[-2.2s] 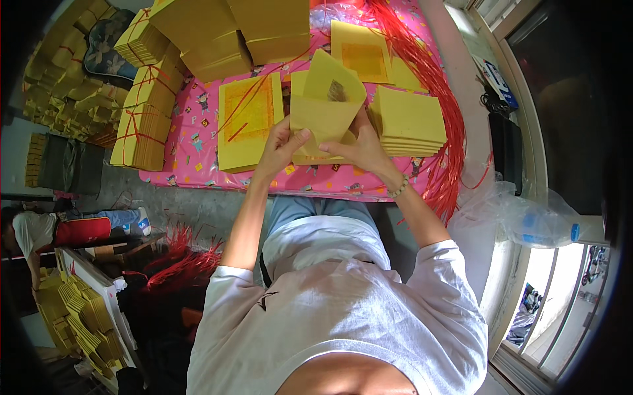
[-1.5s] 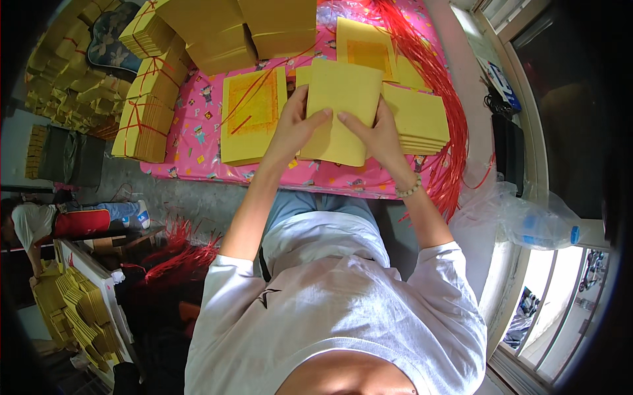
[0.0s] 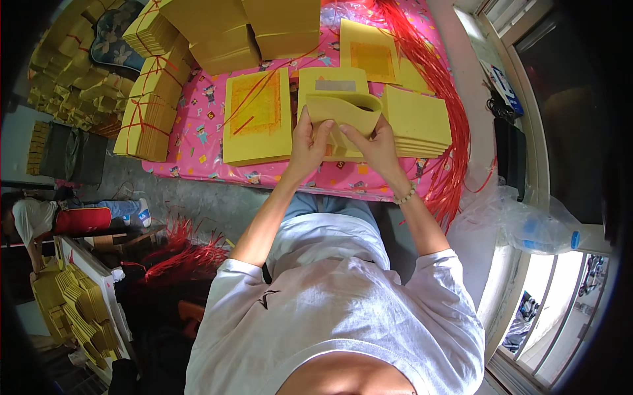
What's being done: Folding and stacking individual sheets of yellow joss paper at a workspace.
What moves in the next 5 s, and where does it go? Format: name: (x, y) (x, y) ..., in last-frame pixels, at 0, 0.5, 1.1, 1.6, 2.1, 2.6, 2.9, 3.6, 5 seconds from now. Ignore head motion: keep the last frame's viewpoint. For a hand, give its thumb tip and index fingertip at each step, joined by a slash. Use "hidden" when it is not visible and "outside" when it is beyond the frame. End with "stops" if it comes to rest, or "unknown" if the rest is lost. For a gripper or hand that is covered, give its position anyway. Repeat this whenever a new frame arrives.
yellow joss paper sheet: (342, 115) (349, 112) (352, 113) (363, 124) (361, 131) (355, 133) (353, 131) (350, 117) (415, 110)
left hand: (331, 120)/(328, 104) (339, 102)/(340, 89) (345, 100)/(348, 92) (351, 123)/(337, 89) (350, 125)/(339, 97) (346, 126)/(338, 98) (347, 116)/(346, 101) (343, 101)/(344, 91) (395, 94)/(388, 83)
right hand: (344, 127)/(350, 105) (350, 104)/(357, 90) (356, 103)/(360, 89) (373, 124)/(375, 107) (386, 113)/(384, 113) (375, 130)/(371, 126) (370, 136)/(366, 132) (366, 140)/(365, 139) (447, 122)/(446, 120)

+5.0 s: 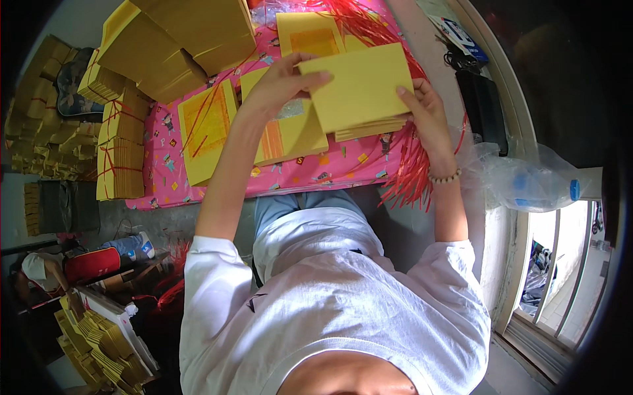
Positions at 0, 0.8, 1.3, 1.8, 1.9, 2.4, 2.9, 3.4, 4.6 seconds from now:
yellow joss paper sheet: (360, 87) (368, 97) (368, 99) (371, 100) (372, 99) (367, 106) (358, 107) (359, 106) (370, 95)
left hand: (331, 76)/(325, 67) (342, 88)/(333, 75) (343, 92)/(335, 78) (341, 98)/(341, 82) (342, 98)/(342, 83) (344, 100)/(343, 85) (361, 126)/(360, 105) (360, 118)/(361, 101) (268, 161)/(268, 151)
right hand: (399, 90)/(399, 88) (394, 98)/(395, 97) (393, 99)/(396, 98) (392, 100)/(395, 98) (393, 102)/(400, 96) (367, 107)/(374, 85) (368, 113)/(371, 89) (370, 108)/(372, 85) (302, 147)/(308, 138)

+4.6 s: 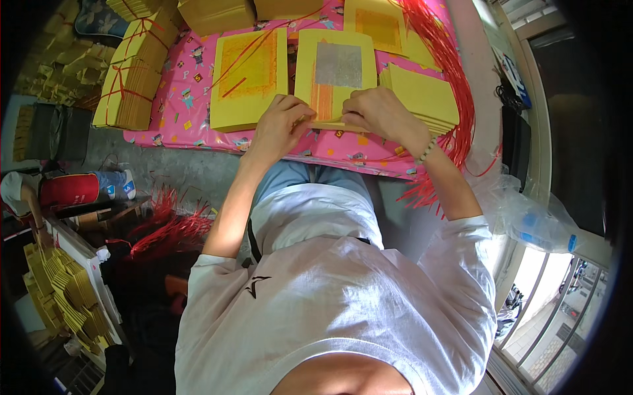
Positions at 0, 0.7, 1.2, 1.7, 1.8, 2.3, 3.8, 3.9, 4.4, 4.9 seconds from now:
yellow joss paper sheet: (336, 77) (336, 77) (337, 76) (338, 71) (336, 70) (343, 65) (352, 84) (352, 84) (357, 87) (363, 93)
left hand: (307, 124)/(311, 113) (308, 115)/(308, 112) (307, 114)/(308, 112) (327, 115)/(333, 103) (326, 107)/(333, 97) (315, 85)/(323, 70) (341, 74)/(344, 59) (341, 74)/(344, 59) (349, 78)/(350, 61) (354, 79)/(354, 63)
right hand: (349, 121)/(355, 113) (348, 111)/(352, 108) (347, 111)/(351, 107) (348, 109)/(356, 104) (348, 97)/(356, 88) (348, 92)/(371, 55) (362, 76)/(360, 65) (362, 76)/(361, 65) (362, 91)/(374, 60) (368, 93)/(378, 67)

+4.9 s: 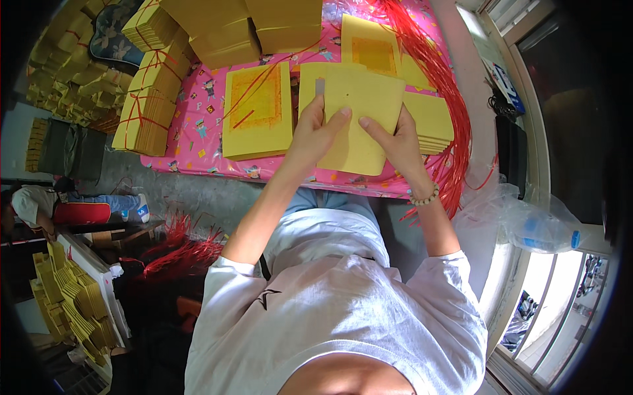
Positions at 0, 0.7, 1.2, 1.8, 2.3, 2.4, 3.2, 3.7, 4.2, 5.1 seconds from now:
yellow joss paper sheet: (360, 119) (355, 116) (359, 124) (354, 129) (346, 141) (345, 142) (343, 124) (347, 118) (342, 114) (369, 166)
left hand: (348, 108)/(348, 93) (346, 100)/(348, 94) (346, 111)/(346, 97) (340, 122)/(338, 107) (331, 131)/(330, 117) (328, 132)/(326, 118) (332, 111)/(331, 102) (334, 106)/(332, 97) (331, 103)/(327, 94) (366, 149)/(367, 132)
right hand: (362, 120)/(370, 95) (360, 107)/(360, 95) (370, 114)/(366, 104) (375, 115)/(369, 106) (376, 110)/(372, 113) (375, 109)/(371, 112) (361, 126)/(356, 130) (363, 136)/(358, 136) (363, 156)/(360, 159) (412, 158)/(408, 158)

